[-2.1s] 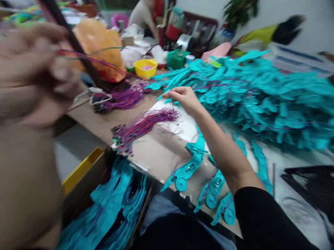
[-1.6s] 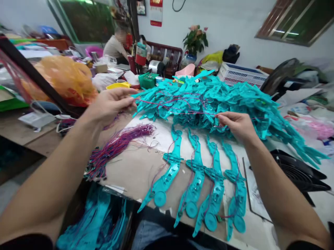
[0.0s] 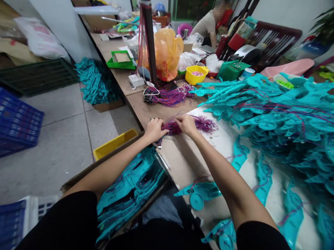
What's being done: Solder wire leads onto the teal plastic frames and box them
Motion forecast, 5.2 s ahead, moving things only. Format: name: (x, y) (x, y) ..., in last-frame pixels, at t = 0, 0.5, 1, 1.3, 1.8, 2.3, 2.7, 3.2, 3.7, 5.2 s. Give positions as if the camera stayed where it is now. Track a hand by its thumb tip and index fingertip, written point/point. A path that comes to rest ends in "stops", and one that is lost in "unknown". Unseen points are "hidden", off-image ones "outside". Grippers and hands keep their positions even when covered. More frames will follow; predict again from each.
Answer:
thin red and blue wire lead: hidden hidden hidden hidden hidden hidden hidden (180, 126) (182, 130) (202, 94)
left hand: (167, 129)/(164, 125) (166, 125)/(168, 122) (169, 136)/(168, 130) (173, 131)/(172, 126) (173, 131)/(170, 131) (173, 128)/(171, 130) (165, 125)/(167, 122) (175, 143)/(174, 140) (175, 128)/(173, 132) (198, 68)/(198, 73)
right hand: (175, 118)/(174, 119) (183, 118)/(182, 122) (182, 117)/(180, 120) (182, 119)/(180, 121) (180, 117)/(179, 120) (177, 119)/(176, 122) (183, 118)/(182, 121) (187, 110)/(187, 115) (187, 120)/(187, 124) (196, 113)/(195, 107)

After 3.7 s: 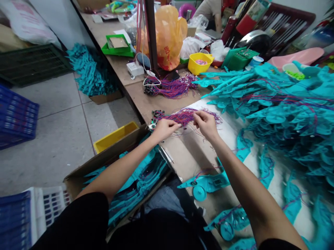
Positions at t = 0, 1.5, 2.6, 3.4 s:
thin red and blue wire lead: (187, 123) (210, 84) (211, 73) (212, 75)
left hand: (179, 121)/(177, 126) (209, 52)/(209, 58) (216, 21)/(219, 22) (201, 48)/(203, 49)
right hand: (192, 113)/(192, 117) (202, 106)/(201, 99) (233, 72)/(229, 80) (217, 84)/(218, 91)

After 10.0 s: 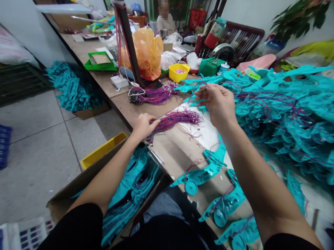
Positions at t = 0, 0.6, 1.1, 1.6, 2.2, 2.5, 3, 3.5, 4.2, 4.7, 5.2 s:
thin red and blue wire lead: (178, 106) (182, 97) (183, 105) (184, 100) (183, 104) (184, 110) (180, 107) (175, 110) (183, 77) (188, 74) (188, 84)
left hand: (159, 121)/(157, 121) (170, 111)/(172, 110) (175, 123)/(175, 127) (190, 118)/(185, 119) (181, 110)/(178, 110) (178, 105)/(180, 106) (176, 106)/(176, 108) (175, 98)/(174, 103) (180, 15)/(185, 28) (200, 16)/(201, 32) (174, 68)/(173, 70)
right hand: (207, 79)/(200, 89) (202, 75)/(198, 83) (203, 70)/(194, 83) (207, 68)/(195, 85) (203, 89)/(198, 98) (200, 103)/(195, 107) (182, 107)/(186, 114) (179, 109)/(180, 115) (155, 146)/(157, 147) (179, 90)/(180, 94) (188, 97)/(191, 99)

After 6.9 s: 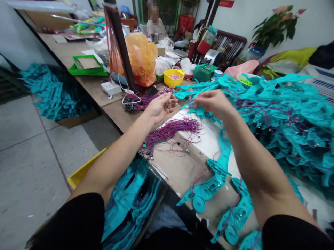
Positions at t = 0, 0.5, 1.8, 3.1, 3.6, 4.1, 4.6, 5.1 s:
thin red and blue wire lead: (184, 106) (192, 109) (199, 114) (199, 136) (184, 117) (191, 86) (173, 88) (148, 101)
left hand: (171, 91)/(173, 96) (180, 101)/(181, 108) (187, 118)/(186, 118) (176, 122)/(182, 122) (179, 94)/(179, 94) unknown
right hand: (193, 98)/(197, 98) (200, 101)/(202, 104) (203, 136)/(202, 136) (220, 133)/(219, 132) (207, 131)/(207, 131) (181, 107)/(182, 109) (176, 111)/(167, 113) (177, 99)/(174, 97)

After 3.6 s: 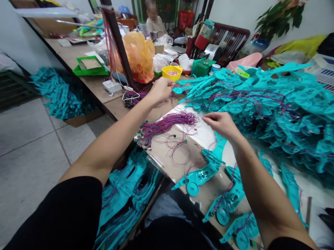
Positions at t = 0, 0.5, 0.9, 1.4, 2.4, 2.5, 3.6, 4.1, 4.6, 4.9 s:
thin red and blue wire lead: (178, 108) (181, 76) (164, 77) (146, 95) hidden hidden hidden hidden hidden hidden
red and blue wire lead with black switch: (181, 153) (181, 153) (181, 153) (181, 153) (179, 102) (180, 106) (170, 75) (177, 71) (146, 70) (146, 90)
right hand: (201, 119)/(201, 120) (174, 96)/(175, 98) (164, 94)/(159, 100) (173, 92)/(171, 91) (174, 112)/(173, 104) (173, 115)/(171, 113) (185, 87)/(183, 93) (172, 111)/(175, 117) (170, 108)/(170, 109) (170, 91)/(169, 94)

